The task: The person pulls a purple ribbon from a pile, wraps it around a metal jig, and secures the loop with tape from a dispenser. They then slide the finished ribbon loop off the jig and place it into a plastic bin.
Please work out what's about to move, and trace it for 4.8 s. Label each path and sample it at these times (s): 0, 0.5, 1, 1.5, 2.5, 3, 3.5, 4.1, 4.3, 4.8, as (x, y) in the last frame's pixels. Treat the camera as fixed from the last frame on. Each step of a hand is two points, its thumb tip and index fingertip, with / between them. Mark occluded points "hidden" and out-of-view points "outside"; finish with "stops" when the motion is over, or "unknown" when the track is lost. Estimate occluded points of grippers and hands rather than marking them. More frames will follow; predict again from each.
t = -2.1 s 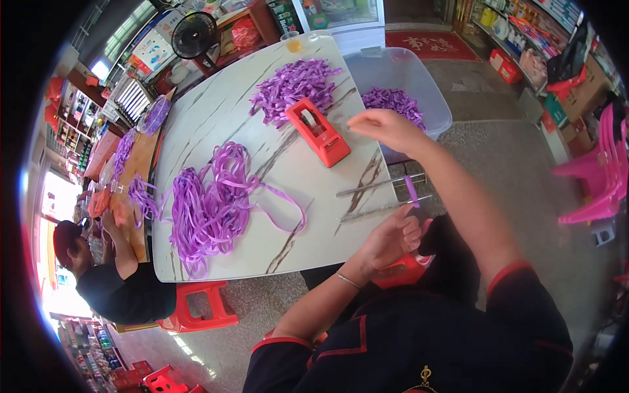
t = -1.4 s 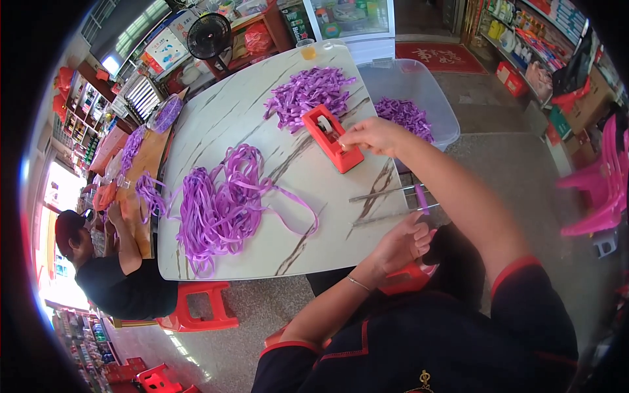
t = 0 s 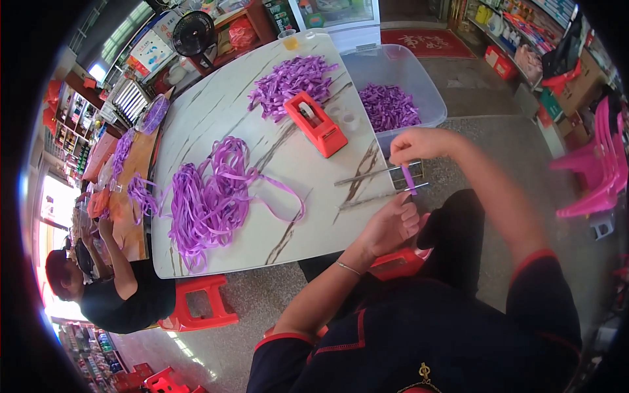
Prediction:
right hand: (392, 160)/(398, 162) (409, 177)/(411, 175) (411, 180)/(418, 170) (422, 160)/(426, 166) (406, 177)/(403, 182) (414, 165)/(410, 178) (408, 178)/(404, 183) (406, 178)/(399, 188) (417, 168)/(422, 180) (410, 177)/(412, 180)

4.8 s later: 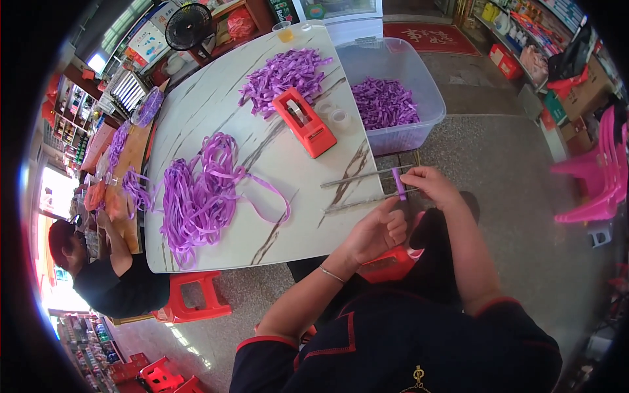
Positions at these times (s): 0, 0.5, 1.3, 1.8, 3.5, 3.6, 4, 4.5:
purple ribbon: (399, 183) (398, 182) (433, 204) (324, 105) hidden hidden hidden hidden
purple ribbon: hidden hidden hidden hidden (310, 176) (314, 175) (333, 156) (371, 124)
left hand: (393, 214)/(404, 198) (393, 213)/(407, 197) (409, 217)/(417, 186) (298, 107)/(303, 104) (236, 179)/(234, 176) (235, 179)/(232, 175) (289, 203)/(256, 177) (246, 176)/(231, 159)
right hand: (403, 179)/(405, 182) (386, 187)/(377, 189) (430, 197)/(416, 187) (370, 212)/(358, 205) (355, 172)/(351, 179) (364, 169)/(360, 177) (383, 145)/(375, 154) (438, 110)/(428, 119)

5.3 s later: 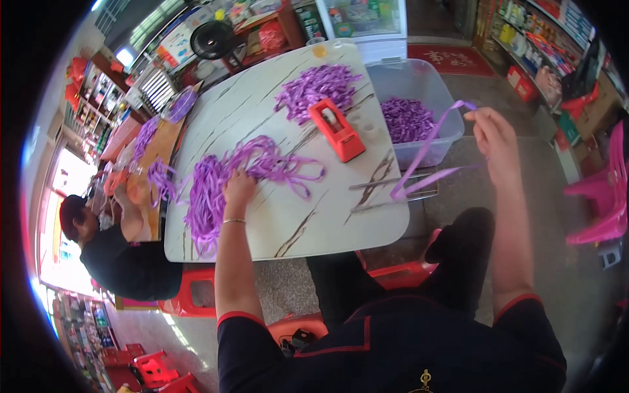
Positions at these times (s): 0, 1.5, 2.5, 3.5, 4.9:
purple ribbon: (425, 149) (450, 195) (461, 213) (434, 242) (418, 194)
left hand: (250, 176)/(243, 169) (445, 174)/(449, 181) (407, 221)/(407, 229) (426, 239)/(424, 244) (413, 173)/(408, 172)
right hand: (482, 113)/(471, 117) (442, 233)/(435, 229) (498, 220)/(509, 196) (440, 240)/(441, 251) (419, 190)/(413, 195)

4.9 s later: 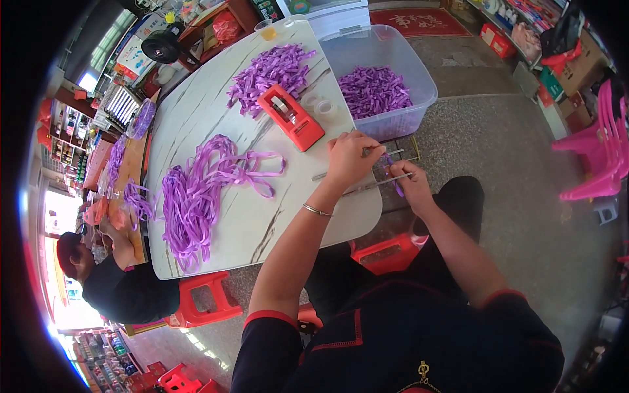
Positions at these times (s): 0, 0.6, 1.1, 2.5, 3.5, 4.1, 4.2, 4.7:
purple ribbon: (391, 173) (393, 187) (405, 222) (414, 229) (375, 139) (396, 194) (399, 197) (385, 152)
left hand: (381, 151)/(376, 150) (384, 154)/(377, 152) (382, 149)/(376, 151) (384, 152)/(376, 151) (373, 148)/(369, 152) (383, 159)/(378, 158) (383, 159)/(378, 158) (371, 143)/(370, 147)
right hand: (392, 168)/(386, 174) (405, 221)/(400, 223) (422, 299)/(425, 296) (437, 313)/(433, 307) (355, 88)/(348, 96) (412, 231)/(406, 234) (419, 243)/(413, 244) (383, 119)/(373, 125)

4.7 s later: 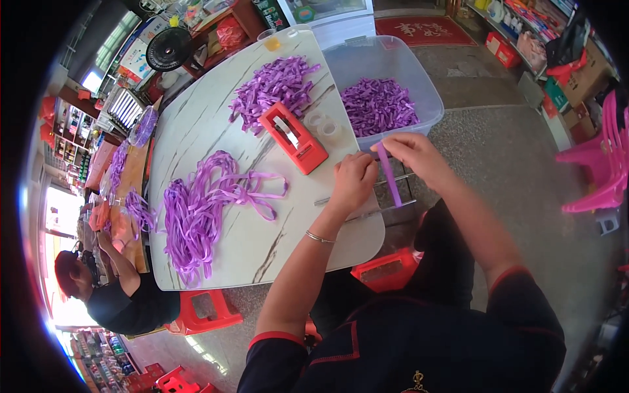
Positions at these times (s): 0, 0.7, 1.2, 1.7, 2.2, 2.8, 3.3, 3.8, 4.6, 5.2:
purple ribbon: (389, 177) (391, 178) (389, 179) (393, 192) (392, 190) (393, 192) (394, 197) (394, 197) (395, 201) (397, 204)
left hand: (375, 166)/(374, 170) (380, 167)/(375, 166) (379, 167)/(379, 167) (388, 178)/(382, 177) (386, 177)/(379, 179) (395, 223)/(402, 216) (388, 229)/(398, 213) stops
right hand: (388, 145)/(377, 150) (387, 152)/(380, 158) (382, 149)/(378, 155) (398, 205)/(397, 207) (397, 202)/(393, 203) (399, 204)/(395, 208) (413, 176)/(407, 181) (295, 138)/(301, 139) (321, 156)/(329, 152) (389, 189)/(400, 189)

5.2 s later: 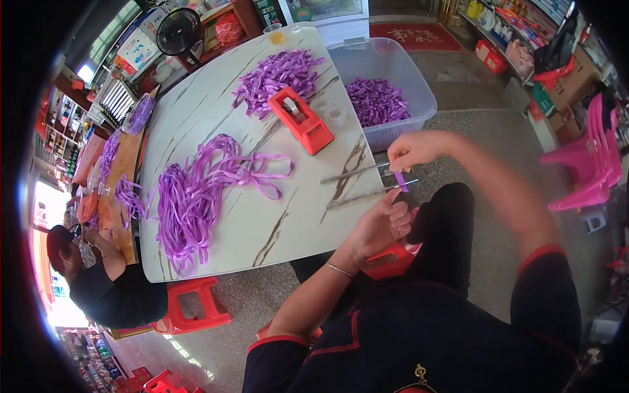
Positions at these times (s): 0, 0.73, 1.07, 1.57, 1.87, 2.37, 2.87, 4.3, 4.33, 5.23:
right hand: (392, 169)/(401, 170) (399, 175)/(410, 163) (409, 155)/(407, 166) (397, 176)/(387, 179) (397, 173)/(390, 178) (403, 161)/(398, 174) (405, 171)/(398, 178) (391, 175)/(393, 181) (392, 173)/(391, 180) (394, 164)/(385, 174)

